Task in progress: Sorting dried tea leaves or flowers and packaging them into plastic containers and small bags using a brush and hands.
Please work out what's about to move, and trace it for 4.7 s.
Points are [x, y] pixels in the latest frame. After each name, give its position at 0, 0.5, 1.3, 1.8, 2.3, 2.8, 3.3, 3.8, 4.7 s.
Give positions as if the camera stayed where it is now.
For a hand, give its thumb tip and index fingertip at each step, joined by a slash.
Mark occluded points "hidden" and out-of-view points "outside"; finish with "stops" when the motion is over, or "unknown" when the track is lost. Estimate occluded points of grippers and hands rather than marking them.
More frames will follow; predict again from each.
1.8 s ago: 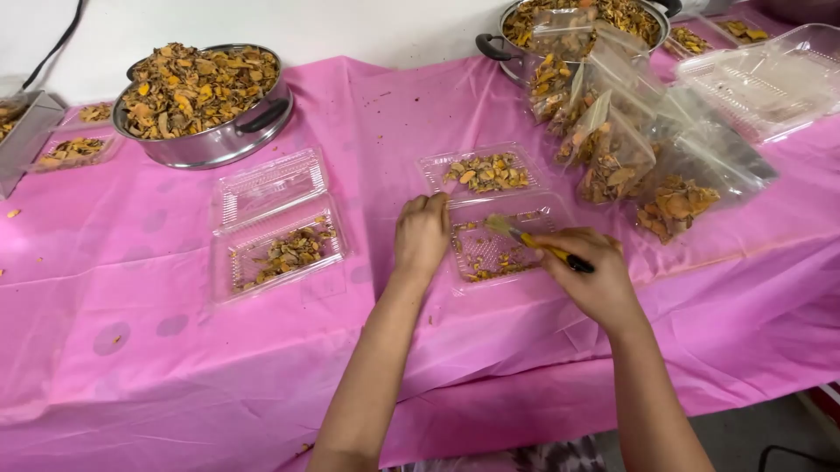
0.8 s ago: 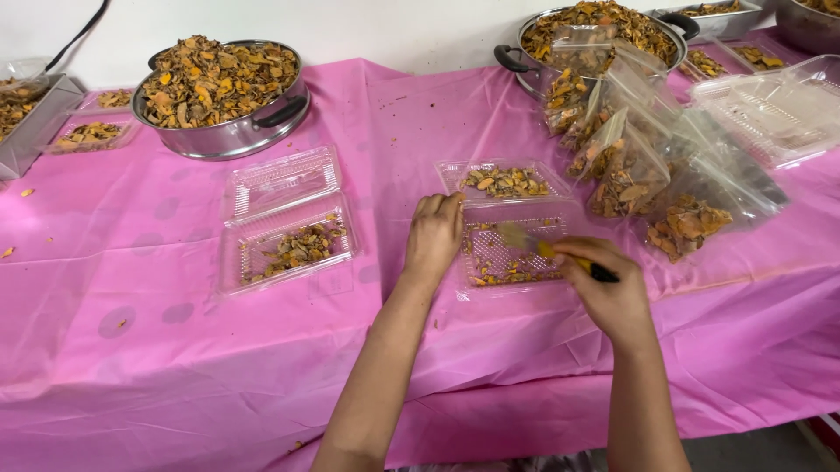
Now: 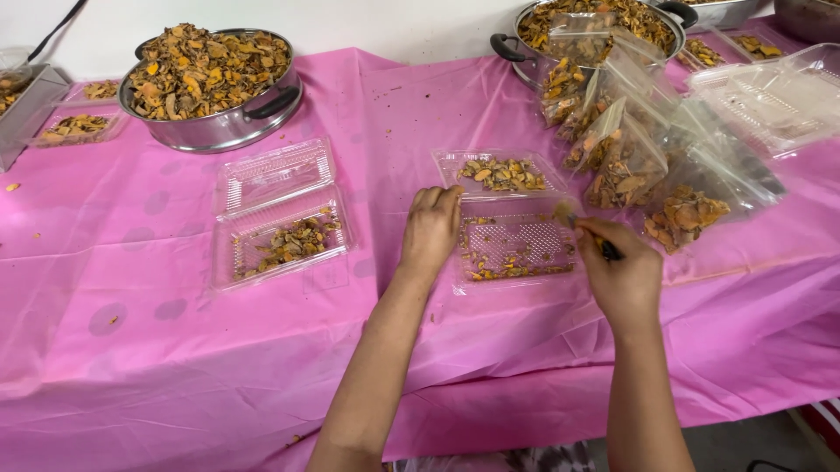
yellow-handled paintbrush: [587, 232] [581, 231] [594, 224] [583, 226] [579, 232] [529, 248] [540, 239] [537, 237] [520, 244]
right hand: [577, 236]/[576, 228] [570, 230]/[574, 222] [598, 216]/[599, 214] [583, 222]/[583, 217] [580, 226]/[578, 222] [518, 245]/[516, 239] [536, 227]/[533, 226] [537, 221]/[531, 223] [524, 222]/[518, 235]

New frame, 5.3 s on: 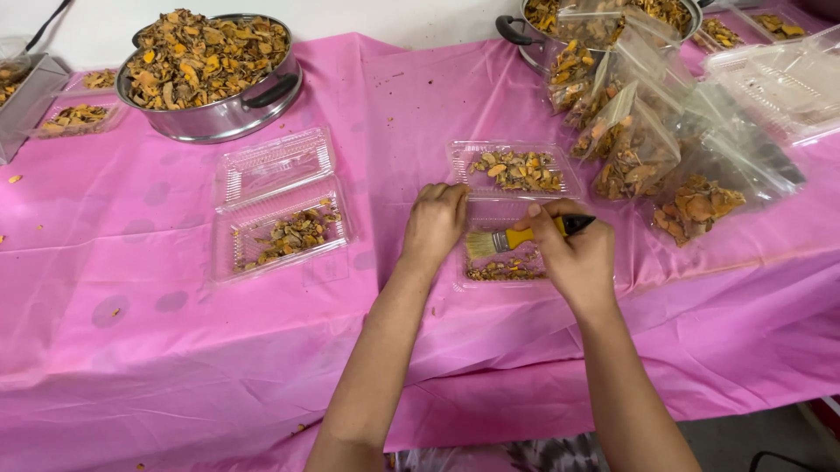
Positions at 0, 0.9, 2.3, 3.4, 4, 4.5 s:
yellow-handled paintbrush: [526, 233] [531, 241] [532, 240] [604, 208] [597, 218] [593, 220]
left hand: [465, 199]/[468, 192] [463, 197]/[466, 189] [466, 195]/[468, 189] [458, 201]/[453, 189] [516, 286]/[526, 255] [547, 283]/[568, 277]
right hand: [530, 207]/[521, 223] [530, 213]/[530, 231] [525, 207]/[535, 224] [621, 172]/[619, 193] [648, 192]/[623, 209] [639, 193]/[614, 210]

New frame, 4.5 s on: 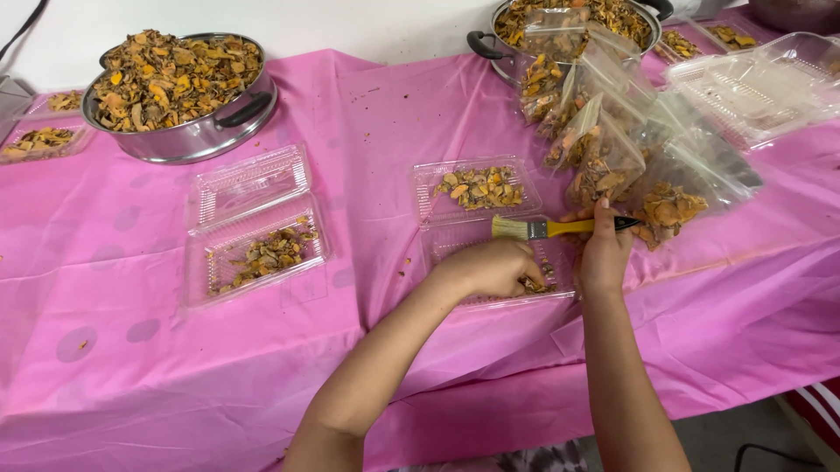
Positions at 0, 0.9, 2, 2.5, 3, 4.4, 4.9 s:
yellow-handled paintbrush: [564, 227] [571, 230] [559, 255] [529, 274] [541, 246] [588, 237] [583, 243]
pinch of dried orange-brown pieces: hidden hidden [467, 232] [467, 214] [465, 206] [310, 189] hidden
left hand: [524, 291]/[544, 284] [513, 296]/[509, 267] [482, 251]/[494, 213] [466, 212]/[469, 196] [467, 213]/[463, 184] [312, 194]/[297, 166] [350, 219]/[359, 192]
right hand: [607, 199]/[584, 217] [615, 201]/[592, 217] [605, 247]/[584, 253] [546, 254]/[542, 274] [565, 255]/[556, 259] [632, 220]/[616, 231] [627, 227]/[606, 235]

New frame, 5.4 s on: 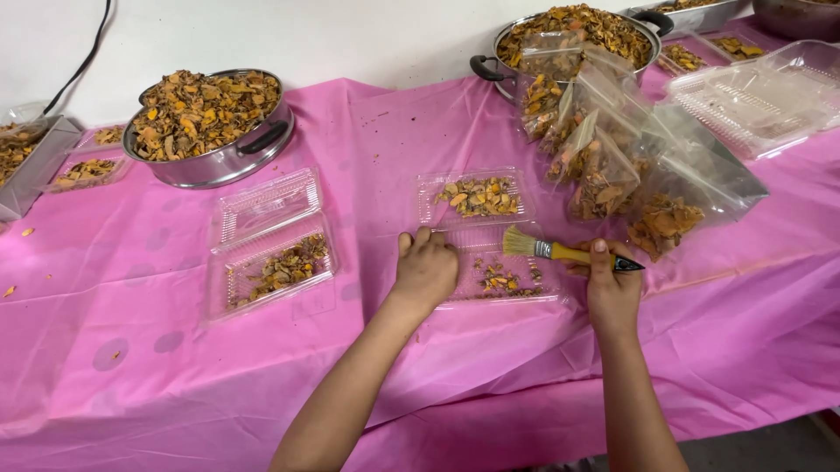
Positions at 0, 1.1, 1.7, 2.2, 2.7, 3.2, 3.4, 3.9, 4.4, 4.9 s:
pinch of dried orange-brown pieces: hidden hidden hidden [511, 287] [504, 253] [470, 231] [470, 230] [473, 234] [473, 229] [467, 230]
left hand: [450, 262]/[447, 262] [493, 300]/[495, 264] [514, 296]/[518, 275] [513, 297]/[521, 286] [503, 260]/[512, 252] [470, 230]/[471, 212] [469, 229]/[471, 213] [472, 232]/[474, 215] [469, 229]/[472, 212] [464, 227]/[468, 211]
right hand: [600, 241]/[584, 249] [597, 241]/[582, 252] [596, 243]/[583, 253] [595, 244]/[583, 253] [599, 242]/[586, 251] [582, 244]/[574, 252] [591, 235]/[580, 248] [587, 250]/[573, 258] [583, 244]/[571, 261] [615, 239]/[595, 255]

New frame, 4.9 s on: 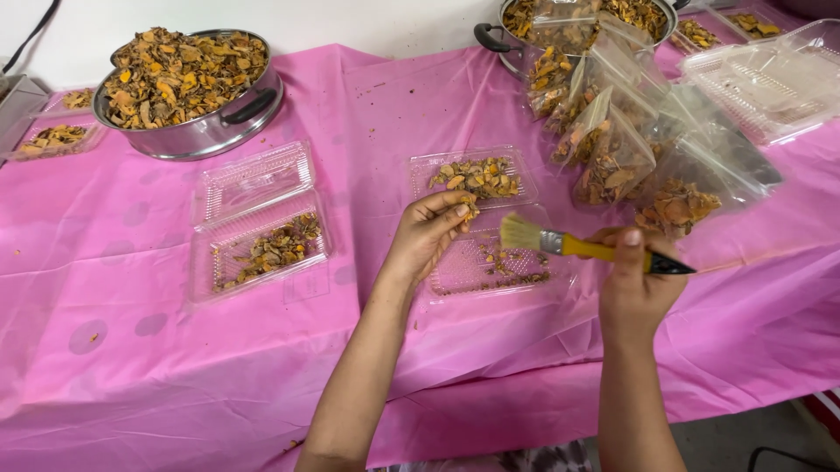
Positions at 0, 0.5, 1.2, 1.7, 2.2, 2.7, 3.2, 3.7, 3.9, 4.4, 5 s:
left hand: [466, 210]/[471, 193] [458, 211]/[463, 194] [330, 222]/[345, 205] [484, 247]/[479, 243] [484, 250]/[486, 251] [502, 258]/[502, 259] [517, 286]/[511, 242] [528, 267]/[525, 257] [525, 273]/[528, 262] [507, 284]/[513, 271] [505, 260]/[512, 254]
right hand: [630, 228]/[606, 245] [632, 223]/[624, 239] [622, 228]/[624, 264] [625, 231]/[605, 243] stops

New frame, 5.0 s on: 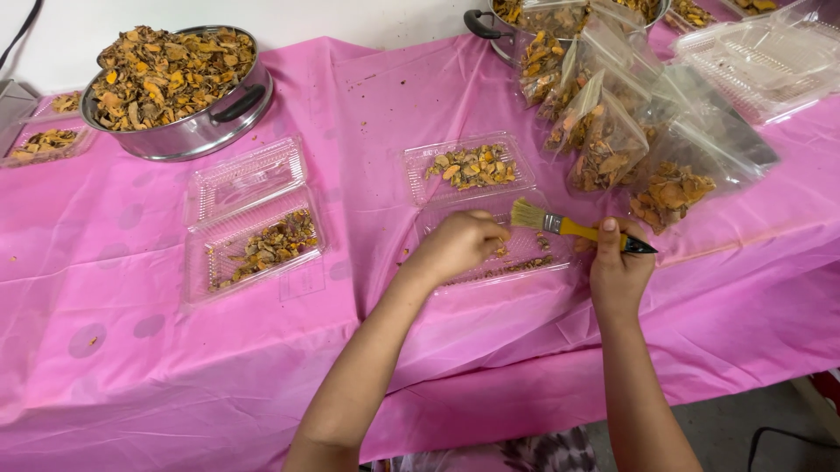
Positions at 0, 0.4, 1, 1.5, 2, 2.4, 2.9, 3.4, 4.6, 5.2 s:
yellow-handled paintbrush: [580, 231] [568, 230] [553, 244] [592, 235] [587, 234] [549, 219] stops
pinch of dried orange-brown pieces: [501, 248] [478, 203] [464, 200] [339, 189] hidden hidden hidden hidden hidden hidden
left hand: [501, 248]/[508, 242] [483, 209]/[483, 182] [467, 196]/[460, 165] [336, 186]/[319, 163] [340, 221]/[363, 205] [458, 255]/[458, 247] [487, 242]/[490, 238] [524, 250]/[522, 241] [517, 271]/[515, 248] [493, 274]/[508, 242]
right hand: [614, 219]/[601, 227] [610, 233]/[593, 233] [581, 248]/[573, 253] [631, 223]/[616, 244] [627, 220]/[616, 236] [559, 243]/[559, 222] [550, 242]/[550, 222] [560, 237]/[557, 219] stops

